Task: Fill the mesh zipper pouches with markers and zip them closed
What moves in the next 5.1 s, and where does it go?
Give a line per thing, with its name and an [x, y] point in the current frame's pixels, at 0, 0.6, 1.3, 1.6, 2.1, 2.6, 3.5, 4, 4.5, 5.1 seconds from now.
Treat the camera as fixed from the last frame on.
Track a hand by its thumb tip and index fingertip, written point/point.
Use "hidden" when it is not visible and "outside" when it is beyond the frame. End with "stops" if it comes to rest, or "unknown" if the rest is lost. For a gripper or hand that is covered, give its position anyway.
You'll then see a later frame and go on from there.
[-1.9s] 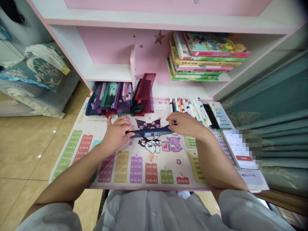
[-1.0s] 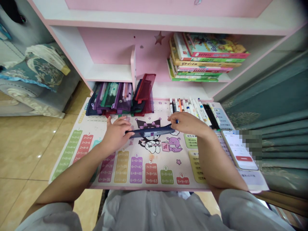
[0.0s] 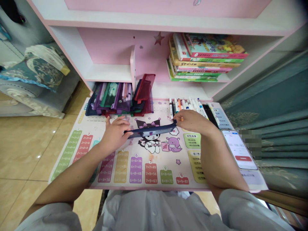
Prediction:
navy mesh zipper pouch: [151, 131] [151, 131] [152, 131] [159, 131] [115, 102] [103, 100] [106, 99] [105, 99] [109, 101] [109, 101]
left hand: [130, 132]/[130, 134] [131, 133]/[130, 135] [131, 134]/[130, 135] [141, 133]/[141, 135] [104, 112]/[104, 113] [96, 108]/[96, 110] [103, 103]/[104, 106] [99, 102]/[98, 105] [128, 107]/[124, 104] [150, 99]/[145, 96]
right hand: [179, 124]/[181, 125] [180, 123]/[181, 123] [184, 123]/[182, 124] [183, 120]/[180, 121] [153, 124]/[151, 125] [146, 127]/[145, 128] [144, 128]/[143, 129] [144, 128]/[143, 129] [148, 133]/[146, 133] [153, 137]/[153, 137]

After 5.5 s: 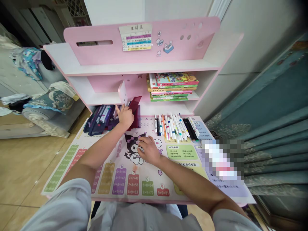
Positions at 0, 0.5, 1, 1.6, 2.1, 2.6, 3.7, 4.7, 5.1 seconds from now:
red mesh zipper pouch: [134, 108] [134, 123] [129, 135] [132, 144] [138, 145] [138, 142] [138, 145] stops
left hand: [131, 114]/[133, 113] [124, 124]/[125, 129] [118, 141]/[120, 144] [121, 145]/[120, 140] [126, 148]/[123, 150] [127, 152]/[123, 152] [128, 150]/[125, 151] stops
right hand: [138, 148]/[137, 147] [143, 140]/[143, 135] [136, 131]/[136, 131] [141, 142]/[142, 144] [132, 149]/[136, 148] [125, 146]/[128, 149] [129, 146]/[130, 151] [131, 147]/[132, 153] [132, 146]/[132, 151]

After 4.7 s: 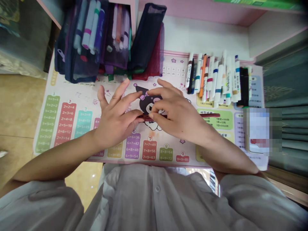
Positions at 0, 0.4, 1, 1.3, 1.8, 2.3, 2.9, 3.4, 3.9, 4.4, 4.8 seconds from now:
left hand: [143, 118]/[141, 118] [142, 118]/[140, 117] [140, 116]/[138, 116] [139, 115]/[136, 115] [138, 114]/[136, 116] [137, 114]/[134, 116] stops
right hand: [152, 112]/[153, 121] [155, 111]/[154, 119] [159, 110]/[158, 118] [161, 110]/[162, 119] [163, 110]/[166, 119] [169, 110]/[169, 118] [173, 110]/[172, 119] [175, 111]/[177, 119] [177, 111]/[177, 119] [181, 109]/[181, 119] [184, 109]/[185, 119]

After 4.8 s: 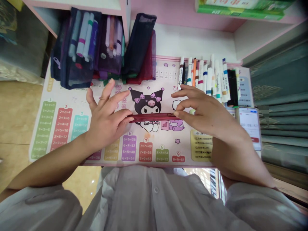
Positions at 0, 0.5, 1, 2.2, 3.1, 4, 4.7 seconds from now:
red mesh zipper pouch: [168, 117] [168, 116] [167, 115] [167, 115] [167, 113] [170, 110] [149, 109]
left hand: [130, 116]/[129, 117] [130, 116]/[129, 117] [129, 115]/[130, 116] [129, 115]/[132, 115] [131, 114]/[129, 117] [130, 123]/[128, 125] [140, 139]/[137, 141]
right hand: [175, 111]/[177, 120] [179, 111]/[180, 119] [184, 110]/[185, 118] [195, 110]/[196, 116] [208, 107]/[208, 113] [212, 105]/[210, 113] [153, 111]/[153, 120]

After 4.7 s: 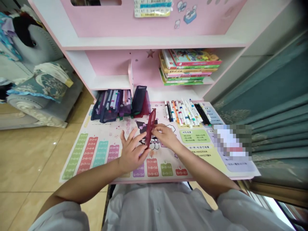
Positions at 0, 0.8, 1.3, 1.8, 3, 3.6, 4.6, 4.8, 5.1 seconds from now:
red mesh zipper pouch: [151, 128] [150, 136] [151, 138] stops
white marker with brown band: [167, 110] [167, 110] [166, 107] [154, 114] hidden hidden hidden hidden hidden
left hand: [148, 147]/[146, 149] [145, 129]/[143, 135] [146, 130]/[143, 138] [145, 130]/[144, 137] [144, 129]/[143, 137] [144, 129]/[143, 137] [143, 130]/[142, 134] stops
right hand: [153, 131]/[154, 136] [157, 131]/[159, 136] [164, 111]/[167, 109] [158, 123]/[161, 128] [147, 139]/[148, 136] [173, 112]/[176, 111] [151, 138]/[151, 136] [148, 137]/[149, 135] [152, 126]/[153, 128]

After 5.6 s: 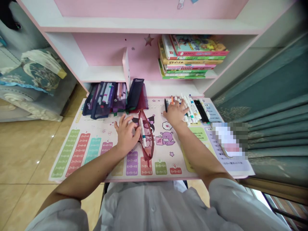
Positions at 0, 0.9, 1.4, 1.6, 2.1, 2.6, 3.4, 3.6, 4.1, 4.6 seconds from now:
black pen: [166, 106] [145, 128] [144, 129] [145, 131] [145, 131] hidden hidden hidden hidden hidden
grayish marker with blue band: [169, 108] [169, 108] [169, 108] [168, 108] [167, 107] [148, 122] [144, 134] [144, 134] [144, 134] hidden
slim white marker: hidden [169, 108] [169, 108] [169, 108] [169, 108] [169, 108] [169, 108] [169, 108] [163, 108] [146, 128]
right hand: [165, 111]/[168, 109] [147, 136]/[147, 137] [144, 130]/[145, 132] [160, 111]/[161, 113] [166, 112]/[169, 110] [150, 129]/[152, 134] [158, 113]/[159, 114] [164, 112]/[168, 107] [161, 113]/[162, 113] [148, 138]/[148, 138]

